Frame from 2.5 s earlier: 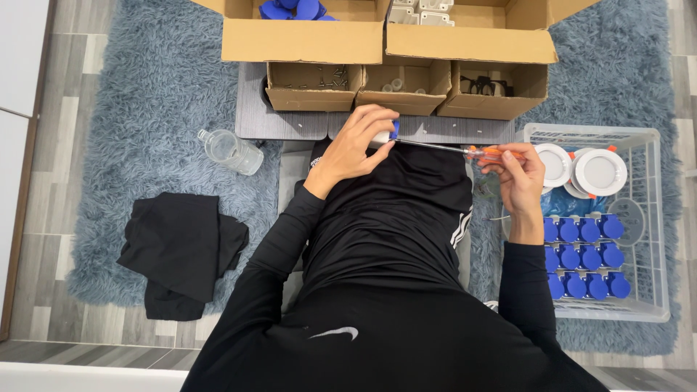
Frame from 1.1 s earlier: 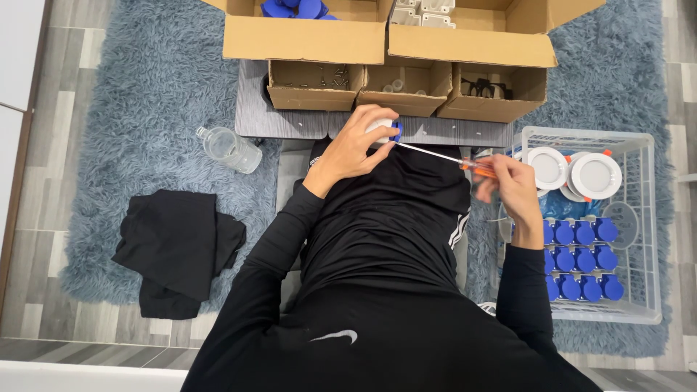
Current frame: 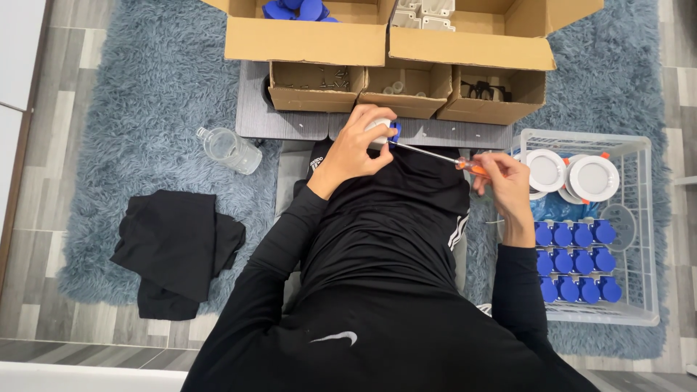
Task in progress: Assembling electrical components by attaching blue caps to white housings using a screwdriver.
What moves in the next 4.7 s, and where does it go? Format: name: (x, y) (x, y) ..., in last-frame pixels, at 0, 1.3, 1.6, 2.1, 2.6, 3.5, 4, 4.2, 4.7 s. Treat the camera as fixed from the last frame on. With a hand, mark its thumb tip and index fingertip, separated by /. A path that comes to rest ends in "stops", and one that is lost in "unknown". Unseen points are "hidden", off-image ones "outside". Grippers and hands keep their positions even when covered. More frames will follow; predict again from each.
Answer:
left hand: (388, 145)/(394, 135) (389, 145)/(392, 135) (394, 145)/(394, 135) (397, 138)/(401, 133) (338, 84)/(337, 76) (393, 151)/(400, 120) (399, 153)/(397, 139) (397, 148)/(397, 140) (397, 146)/(397, 138)
right hand: (487, 155)/(479, 153) (491, 155)/(481, 153) (494, 159)/(486, 157) (501, 160)/(491, 156) (498, 162)/(490, 157) (509, 158)/(499, 149) stops

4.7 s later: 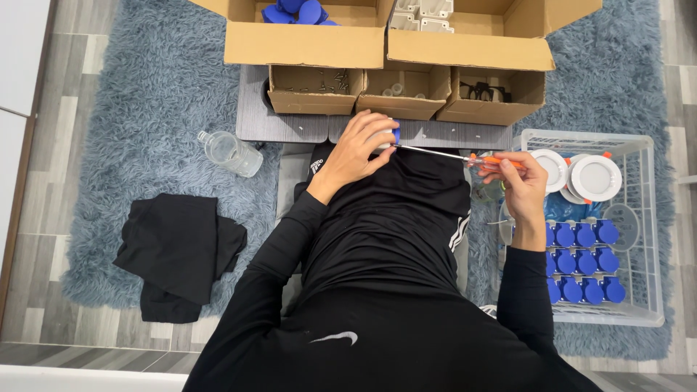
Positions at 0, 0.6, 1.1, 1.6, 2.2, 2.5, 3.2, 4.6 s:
orange-handled screwdriver: (463, 158) (462, 160) (462, 161) (459, 162) (457, 164) (458, 161) (456, 163) (428, 175)
left hand: (396, 148)/(396, 139) (395, 147)/(397, 135) (394, 147)/(399, 136) (395, 147)/(400, 137) (393, 147)/(398, 139) (390, 148)/(397, 140) (389, 151)/(396, 141) (347, 102)/(348, 103)
right hand: (506, 160)/(499, 153) (505, 159)/(495, 154) (504, 160)/(494, 155) (495, 162)/(485, 153) (499, 156)/(479, 157) (484, 168)/(488, 156) (490, 157)/(479, 155) (456, 182)/(454, 173)

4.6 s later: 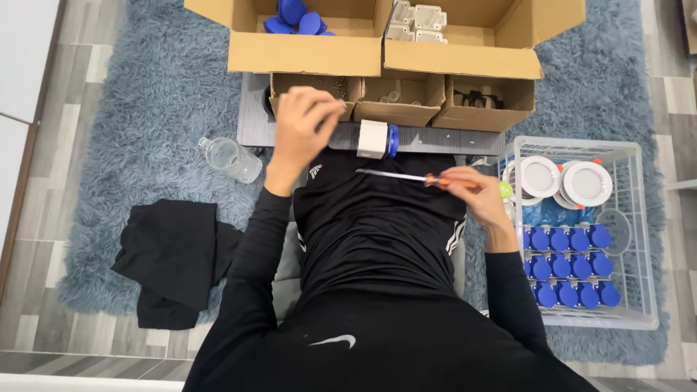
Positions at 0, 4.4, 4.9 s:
orange-handled screwdriver: (423, 179) (423, 160) (423, 160)
left hand: (342, 107)/(343, 107) (53, 54)/(20, 30) (400, 121)/(404, 97)

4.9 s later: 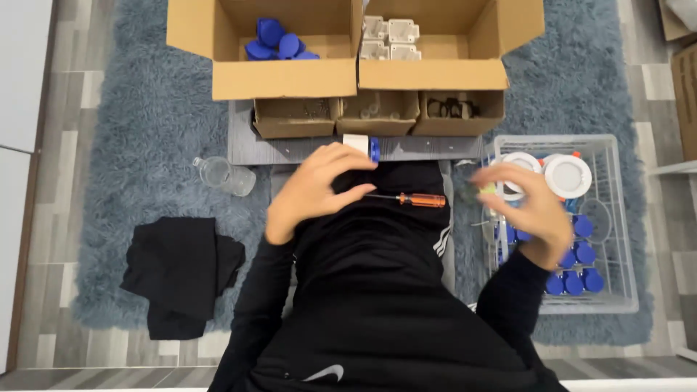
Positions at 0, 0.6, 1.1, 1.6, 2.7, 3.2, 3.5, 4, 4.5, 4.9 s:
orange-handled screwdriver: (399, 198) (399, 198) (399, 198) (399, 198) (405, 194) (416, 197) (403, 197) (401, 201) (403, 200) (393, 204)
blue socket cap with black insert: (375, 149) (368, 157) (362, 156) (351, 153) (318, 155) (311, 157) (316, 171) (317, 178) (315, 183) (313, 186)
left hand: (366, 185)/(368, 164) (353, 174)/(367, 149) (363, 176)/(361, 147) (362, 168)/(361, 142) (296, 149)/(317, 130) (291, 151)/(313, 141) (322, 162)/(329, 153) (332, 167)/(334, 165) (331, 169)/(334, 172) (333, 168)/(329, 176)
right hand: (480, 201)/(478, 188) (345, 235)/(351, 227) (347, 232)/(352, 224) (348, 231)/(354, 225) (417, 207)/(414, 192) (434, 213)/(428, 191) (412, 209)/(415, 195) (412, 206)/(414, 195) (411, 206)/(415, 193) (405, 214)/(403, 199)

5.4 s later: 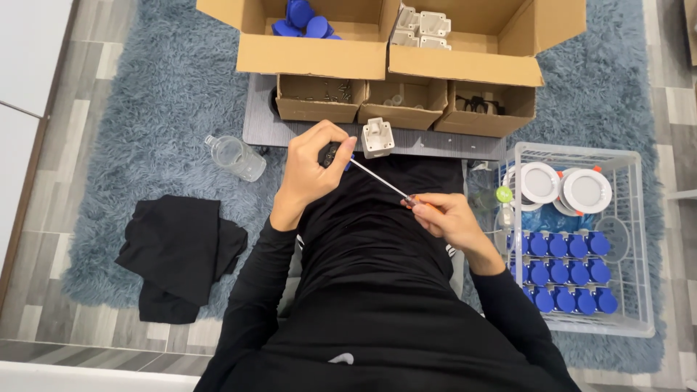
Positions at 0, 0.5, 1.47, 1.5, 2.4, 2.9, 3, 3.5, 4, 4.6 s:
orange-handled screwdriver: (401, 194) (396, 197) (391, 198) (390, 198) (391, 199) (382, 204) (382, 201) (385, 195) (378, 201) (384, 188)
blue socket cap with black insert: (332, 156) (327, 151) (323, 150) (323, 150) (327, 152) (322, 151) (321, 149) (320, 149) (317, 149) (310, 132)
left hand: (353, 138)/(348, 151) (349, 135)/(342, 145) (348, 135)/(338, 148) (348, 135)/(337, 148) (345, 136)/(338, 151) (338, 129)/(334, 148) (337, 129)/(334, 149) (333, 126)/(332, 148) (328, 124)/(328, 148) (341, 138)/(322, 118)
right hand: (418, 206)/(408, 200) (405, 210)/(400, 198) (398, 213)/(396, 196) (399, 212)/(394, 199) (397, 214)/(396, 197) (391, 218)/(388, 203) (393, 216)/(389, 202) (393, 210)/(392, 193) (388, 216)/(384, 201) (395, 201)/(395, 189)

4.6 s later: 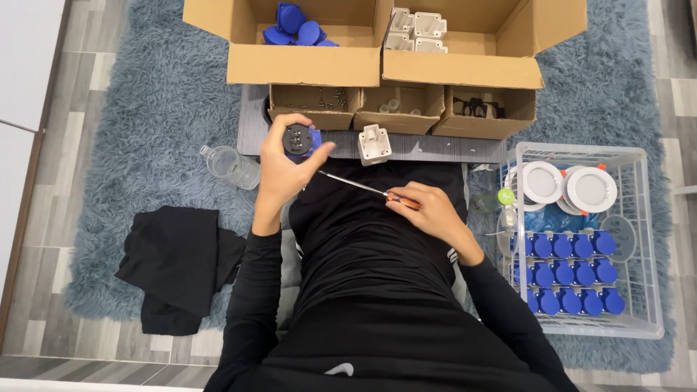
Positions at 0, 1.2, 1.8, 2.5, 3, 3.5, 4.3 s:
orange-handled screwdriver: (379, 193) (393, 193) stops
blue socket cap with black insert: (301, 140) (375, 179) (377, 194) (377, 188) (378, 175) (384, 179) (378, 174)
left hand: (332, 145)/(312, 126) (374, 157)/(392, 170) (363, 164)/(383, 196) (374, 169)/(385, 184) (386, 191)/(378, 159) (391, 201)/(386, 159) (385, 192)/(381, 161)
right hand: (391, 205)/(390, 193) (363, 193)/(381, 156) (402, 207)/(387, 182) (368, 204)/(387, 169) (382, 196)/(402, 154) (391, 185)/(396, 159) (379, 195)/(388, 160)

